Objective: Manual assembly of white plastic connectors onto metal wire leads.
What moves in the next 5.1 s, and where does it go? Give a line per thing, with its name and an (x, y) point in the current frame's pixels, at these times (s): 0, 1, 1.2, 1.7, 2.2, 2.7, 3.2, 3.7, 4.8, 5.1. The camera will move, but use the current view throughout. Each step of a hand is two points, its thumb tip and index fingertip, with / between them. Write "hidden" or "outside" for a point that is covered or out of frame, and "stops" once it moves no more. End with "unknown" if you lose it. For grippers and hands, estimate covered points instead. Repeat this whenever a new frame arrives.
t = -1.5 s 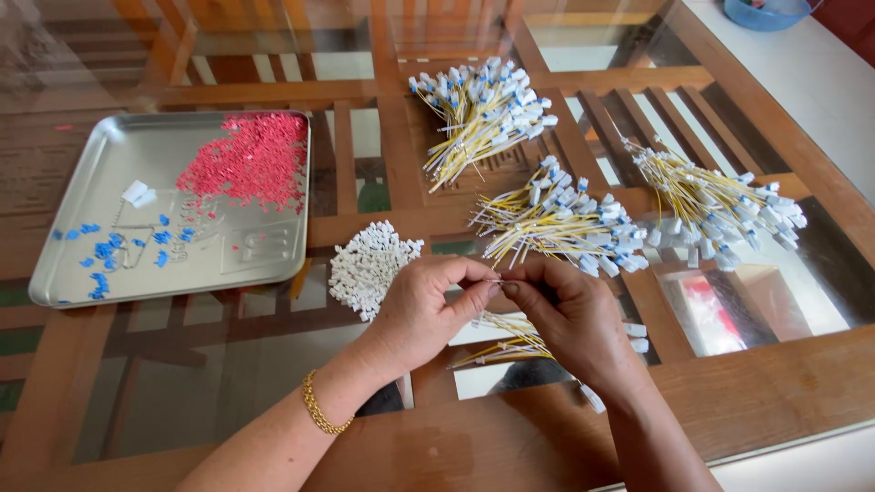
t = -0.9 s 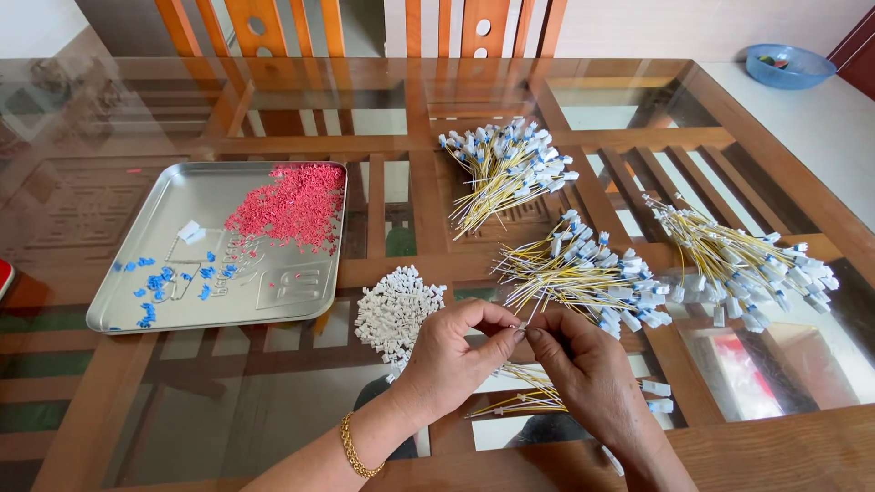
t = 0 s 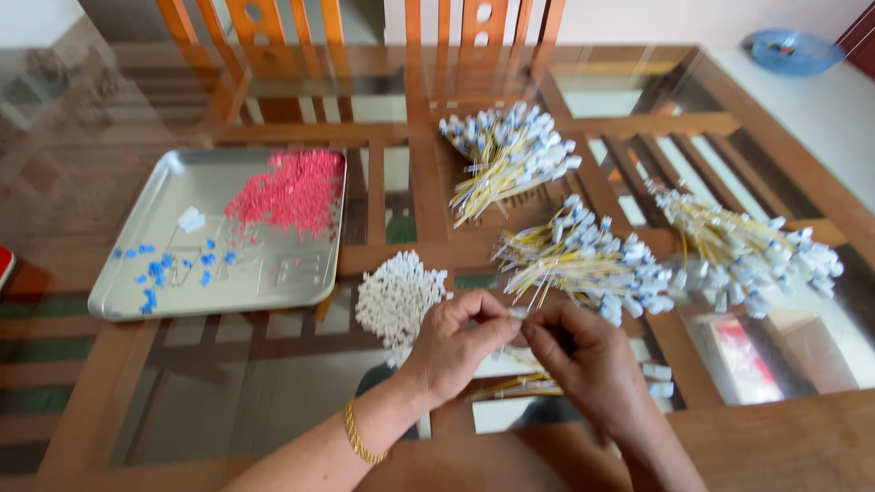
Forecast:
yellow wire lead with white-blue plug: (521, 320) (521, 309) (516, 310) (513, 313) (511, 318) (510, 319) (507, 318) (572, 347) hidden hidden
yellow wire lead with white-blue plug: hidden hidden hidden hidden hidden hidden hidden hidden (588, 326) (549, 316)
small white plastic connector: hidden hidden (483, 295) (500, 312) (501, 318) (504, 317) (503, 317) (507, 333) hidden hidden
left hand: (511, 329)/(507, 338) (452, 294)/(449, 292) (481, 299)/(484, 296) (493, 313)/(501, 299) (497, 318)/(505, 306) (500, 318)/(508, 310) (502, 318)/(510, 310) (496, 336)/(512, 335) (545, 330)/(554, 330) (503, 322)/(511, 321)
right hand: (532, 339)/(529, 334) (533, 313)/(524, 314) (533, 315)/(523, 321) (526, 322)/(520, 323) (521, 330)/(521, 328) (514, 329)/(514, 327) (509, 324)/(508, 321) (613, 307)/(608, 300) (629, 354)/(628, 331) (588, 332)/(587, 309)

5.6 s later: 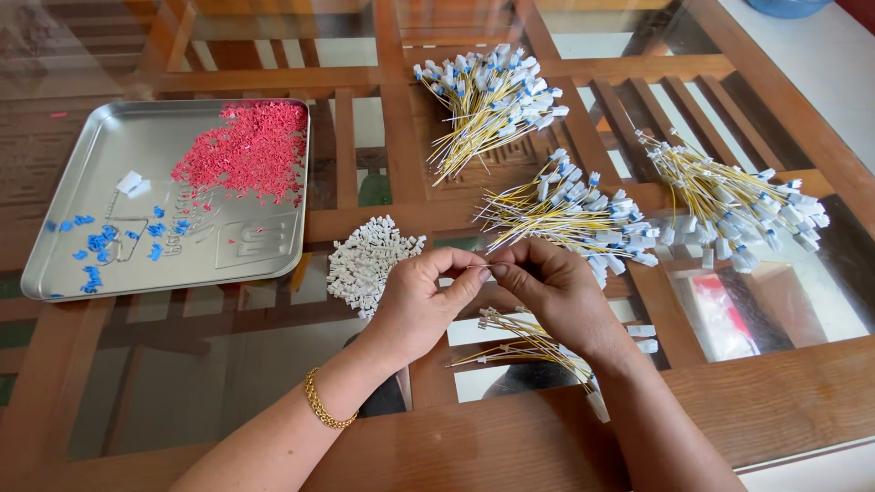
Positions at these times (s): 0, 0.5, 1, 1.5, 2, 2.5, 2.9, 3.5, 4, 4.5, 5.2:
small white plastic connector: hidden hidden hidden hidden (454, 247) (491, 273) stops
left hand: (481, 270)/(489, 266) (477, 266)/(481, 259) (452, 248)/(453, 229) (421, 270)/(421, 256) (449, 252)/(453, 249) (486, 273)/(494, 262) (484, 274)/(490, 263) stops
right hand: (494, 269)/(497, 273) (498, 269)/(498, 276) (500, 268)/(496, 258) (514, 269)/(508, 268) (514, 273)/(506, 274) (507, 282)/(499, 282) (506, 282)/(499, 280) (508, 287)/(503, 284) (511, 289)/(504, 284) (501, 295)/(503, 288) (509, 290)/(505, 286)

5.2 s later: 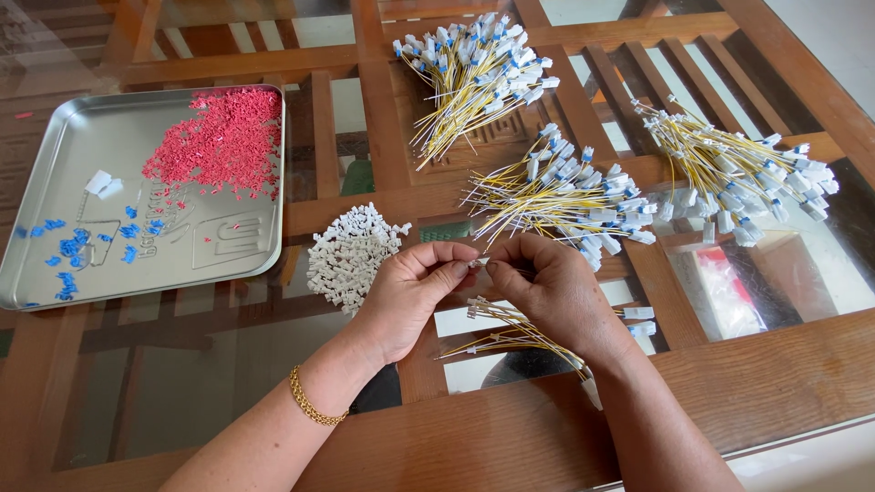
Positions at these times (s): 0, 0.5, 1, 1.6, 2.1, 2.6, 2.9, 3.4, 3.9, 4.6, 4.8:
yellow wire lead with white-blue plug: (487, 262) (488, 267) (552, 286) (599, 297) (599, 297) hidden hidden hidden hidden hidden hidden
yellow wire lead with white-blue plug: hidden hidden hidden (616, 227) (556, 266) (468, 254) (468, 254) (466, 255) (474, 251) stops
small white plastic connector: (477, 262) (481, 265) (484, 276) (536, 280) hidden hidden hidden hidden hidden hidden hidden
left hand: (470, 267)/(479, 254) (473, 269)/(481, 258) (479, 281)/(492, 275) (519, 274)/(522, 218) (482, 279)/(484, 282) (456, 255)/(465, 258) (449, 257)/(462, 248) (452, 255)/(456, 249) (389, 241)/(399, 226) (400, 229)/(398, 226) (419, 227)/(421, 228)
right hand: (498, 277)/(495, 272) (487, 279)/(489, 276) (573, 248)/(569, 238) (659, 240)/(686, 227) (618, 275)/(641, 266) (483, 268)/(480, 256) (479, 262)/(480, 261) (482, 266)/(480, 267) (485, 264)/(485, 257) (489, 264)/(486, 262) (488, 257)/(484, 261)

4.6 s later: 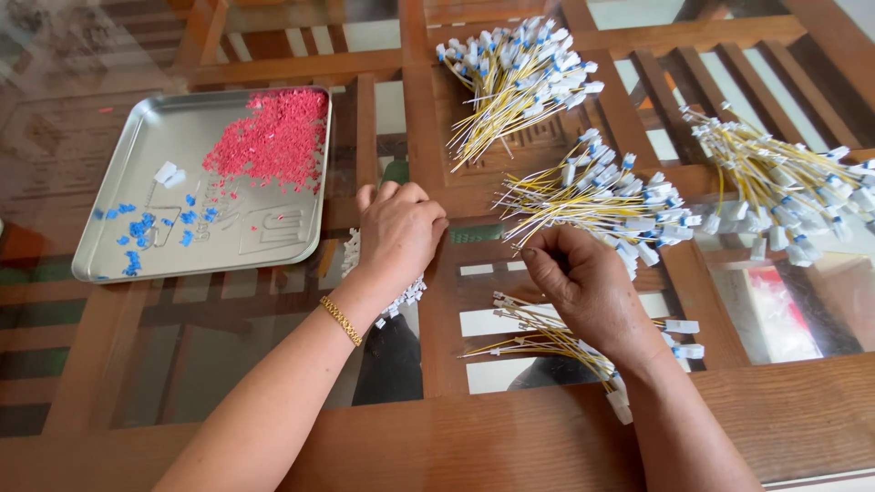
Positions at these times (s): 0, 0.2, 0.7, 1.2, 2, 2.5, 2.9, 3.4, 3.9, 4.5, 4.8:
yellow wire lead with white-blue plug: (520, 249) (524, 249) (523, 257) (521, 260) (522, 260) (519, 268) (521, 264) (606, 304) hidden hidden hidden
small white plastic connector: hidden hidden (514, 255) (513, 259) (516, 261) (514, 269) (517, 265) (522, 281) hidden hidden hidden
left hand: (444, 224)/(441, 221) (465, 222)/(467, 222) (507, 258)/(517, 242) (506, 262)/(516, 248) (510, 264)/(519, 253) (505, 273)/(519, 262) (507, 276)/(520, 265) (506, 287)/(515, 286) (519, 292)/(525, 285) (522, 278)/(524, 278) (524, 265)/(532, 238)
right hand: (533, 262)/(529, 260) (532, 255)/(527, 259) (533, 262)/(525, 268) (533, 269)/(527, 269) (526, 272)/(526, 272) (531, 274)/(529, 274) (529, 269)/(528, 266) (696, 232)/(693, 221) (624, 173)/(615, 165) (604, 184)/(601, 168) (638, 162)/(633, 153)

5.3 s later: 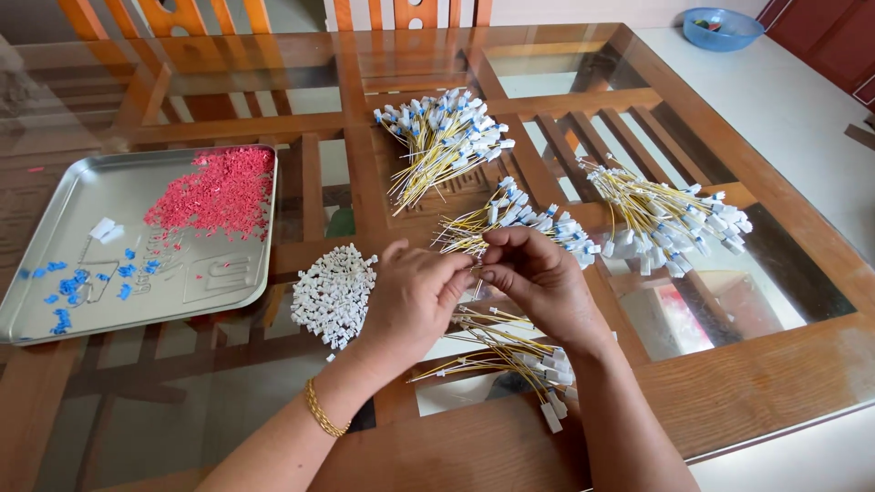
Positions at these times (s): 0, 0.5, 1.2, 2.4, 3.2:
left hand: (470, 276)/(468, 264) (460, 292)/(463, 286) (448, 273)/(456, 268) (459, 270)/(461, 265) (385, 260)/(387, 243)
right hand: (482, 275)/(486, 238) (483, 275)/(487, 243) (515, 252)/(524, 227) (484, 269)/(480, 271) (490, 276)/(486, 274)

